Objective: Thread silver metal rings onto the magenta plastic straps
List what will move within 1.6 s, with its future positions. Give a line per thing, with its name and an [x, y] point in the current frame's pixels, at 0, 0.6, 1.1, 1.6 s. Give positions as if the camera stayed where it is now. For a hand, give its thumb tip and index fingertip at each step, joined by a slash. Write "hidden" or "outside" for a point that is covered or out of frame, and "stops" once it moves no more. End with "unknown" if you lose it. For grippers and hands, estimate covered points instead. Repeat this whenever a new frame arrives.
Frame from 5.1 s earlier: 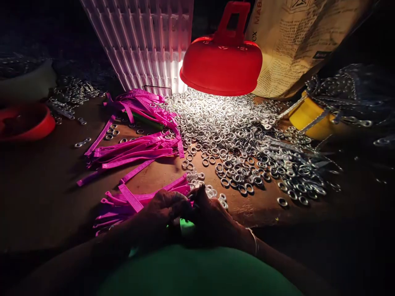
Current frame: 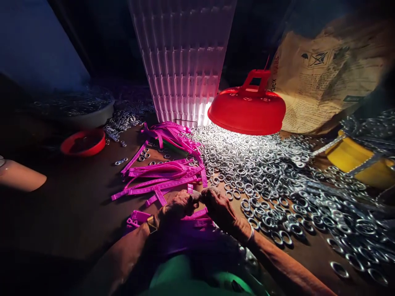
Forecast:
small silver metal ring: [197, 196] [210, 185] [209, 190] [211, 190]
left hand: [193, 194]/[189, 191] [202, 186]/[197, 189] [206, 195]/[200, 196] unknown
right hand: [209, 200]/[203, 199] [209, 183]/[211, 182] unknown

